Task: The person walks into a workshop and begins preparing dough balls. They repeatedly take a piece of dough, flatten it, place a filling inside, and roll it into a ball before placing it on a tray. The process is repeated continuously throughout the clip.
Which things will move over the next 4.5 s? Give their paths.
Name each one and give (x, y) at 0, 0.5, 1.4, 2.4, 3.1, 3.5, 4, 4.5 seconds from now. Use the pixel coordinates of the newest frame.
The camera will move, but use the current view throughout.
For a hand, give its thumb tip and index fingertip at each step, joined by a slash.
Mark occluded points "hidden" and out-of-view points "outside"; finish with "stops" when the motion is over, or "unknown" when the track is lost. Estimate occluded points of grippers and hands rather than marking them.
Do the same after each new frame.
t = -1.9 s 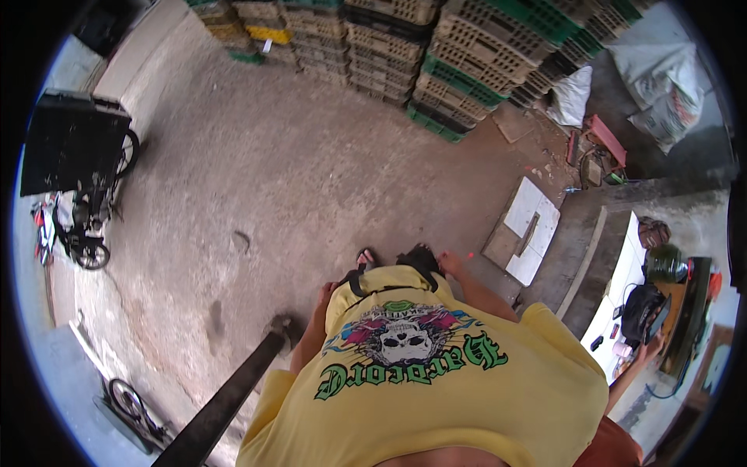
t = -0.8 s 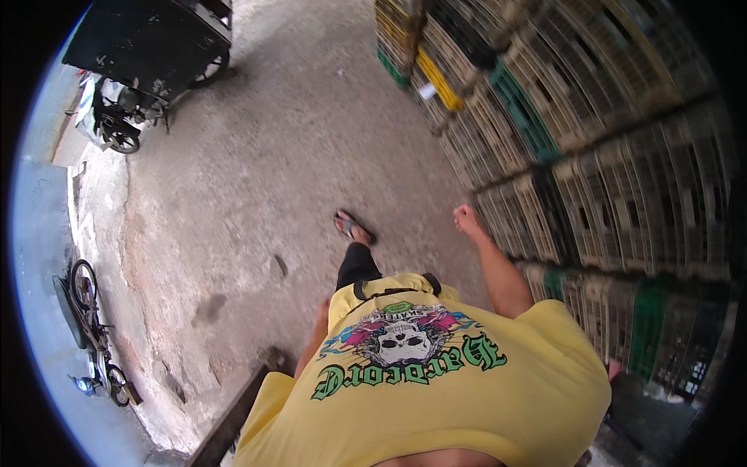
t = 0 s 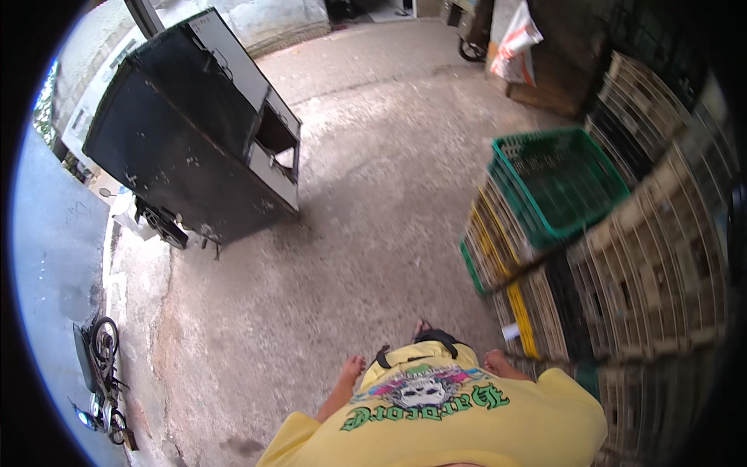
left hand: (359, 355)/(362, 358) (347, 271)/(347, 279) (437, 128)/(436, 132) (561, 100)/(558, 103) (620, 107)/(618, 109) (630, 120)/(628, 122) (645, 123)/(644, 125) (673, 137)/(673, 138)
right hand: (483, 355)/(481, 360) (427, 209)/(428, 212) (512, 137)/(511, 141) (591, 136)/(591, 140) (625, 148)/(625, 148) (647, 152)/(647, 151) (663, 152)/(663, 153) (677, 168)/(676, 168)

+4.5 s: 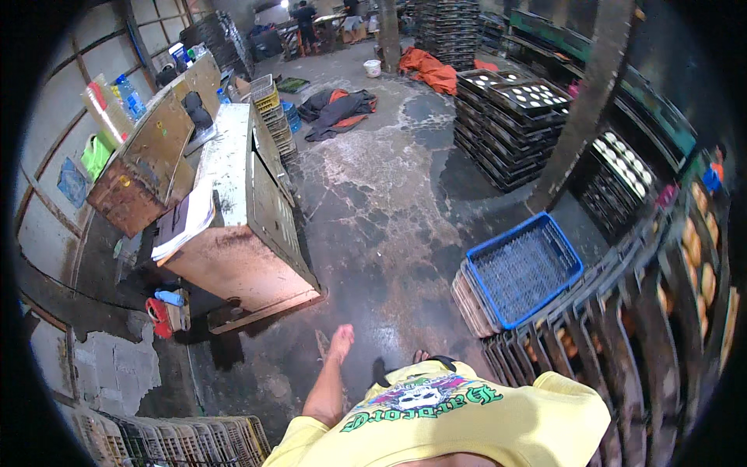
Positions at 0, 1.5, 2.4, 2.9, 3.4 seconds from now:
left hand: (350, 331)/(353, 333) (360, 136)/(359, 140) (365, 86)/(367, 90) (341, 57)/(342, 59) (329, 66)/(330, 68)
right hand: (473, 379)/(472, 382) (414, 94)/(416, 101) (402, 63)/(403, 64) (384, 63)/(385, 64) (351, 51)/(352, 52)

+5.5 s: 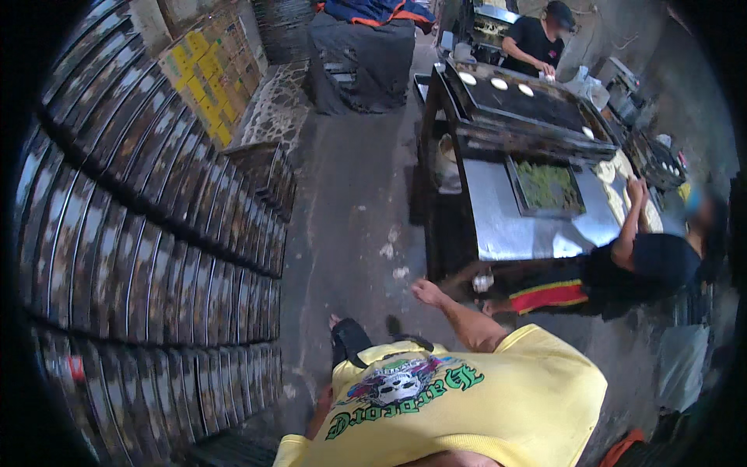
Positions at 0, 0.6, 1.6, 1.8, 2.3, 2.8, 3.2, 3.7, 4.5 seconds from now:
left hand: (334, 379)/(339, 386) (277, 177)/(280, 182) (344, 79)/(344, 82) (360, 71)/(360, 73) (369, 80)/(368, 82) (410, 77)/(410, 78) (459, 60)/(460, 61) (490, 68)/(488, 70) (544, 79)/(543, 79)
right hand: (415, 287)/(417, 291) (406, 237)/(407, 238) (414, 70)/(411, 72) (427, 64)/(424, 66) (451, 44)/(448, 46) (486, 64)/(483, 67) (515, 80)/(514, 84) (554, 82)/(553, 83) (588, 106)/(585, 107)

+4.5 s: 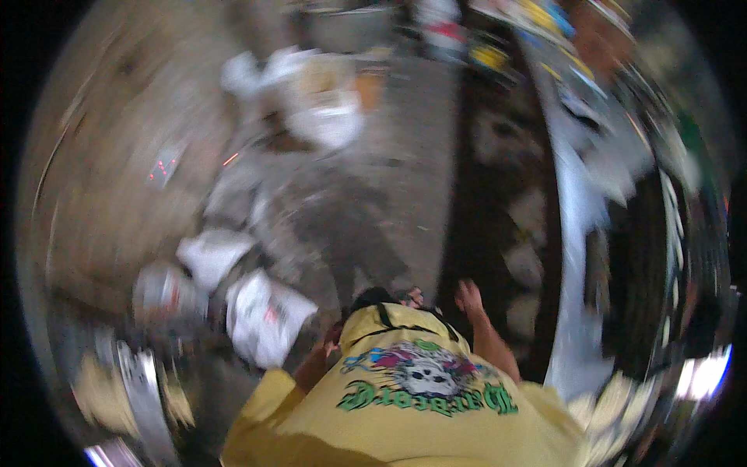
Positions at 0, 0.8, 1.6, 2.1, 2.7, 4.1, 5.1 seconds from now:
wedge of scored dough: hidden hidden hidden hidden hidden (580, 379) (582, 362)
left hand: (320, 322)/(322, 327) (455, 124)/(454, 127) (582, 214)/(579, 220) (595, 222)/(592, 228) (629, 295)/(626, 298) (592, 364)/(583, 366) (587, 267)/(581, 271)
right hand: (460, 275)/(456, 279) (550, 244)/(546, 243) (597, 274)/(598, 279) (603, 272)/(603, 275) (554, 398)/(549, 393) (585, 399)/(586, 396) (590, 333)/(593, 333)

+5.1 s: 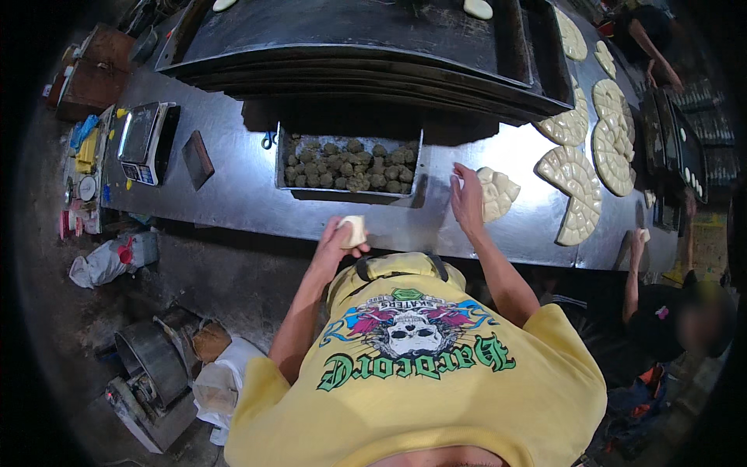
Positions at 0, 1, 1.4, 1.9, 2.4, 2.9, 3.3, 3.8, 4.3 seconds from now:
small white dough piece: (353, 231) (327, 156) (336, 148) (330, 168) (376, 176) (455, 191) (526, 217) (512, 139) (485, 58)
left hand: (350, 223)/(356, 221) (324, 152)/(334, 151) (335, 158)/(328, 124) (325, 147)/(340, 145) (386, 178)/(395, 160) (457, 183)/(445, 196) (509, 205)/(510, 163) (436, 157)/(432, 150) (475, 172)/(477, 167)
right hand: (451, 180)/(452, 168) (328, 171)/(331, 157) (337, 154)/(344, 133) (325, 184)/(330, 171) (388, 162)/(391, 163) (453, 187)/(454, 187) (517, 216)/(510, 209) (518, 199)/(530, 188) (523, 197)/(530, 191)

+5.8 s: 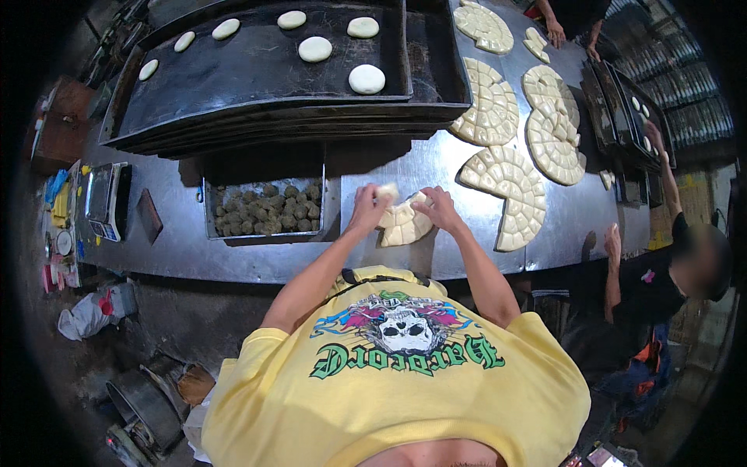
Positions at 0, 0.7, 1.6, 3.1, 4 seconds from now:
small white dough piece: (386, 193) (291, 241) (259, 215) (278, 230) (381, 243)
left hand: (386, 197)/(376, 185) (286, 236)/(289, 235) (249, 201)/(263, 198) (253, 209)/(289, 205) (388, 238)/(389, 233)
right hand: (414, 207)/(420, 191) (298, 242)/(300, 235) (256, 214)/(256, 196) (280, 221)/(287, 219) (381, 229)/(376, 223)

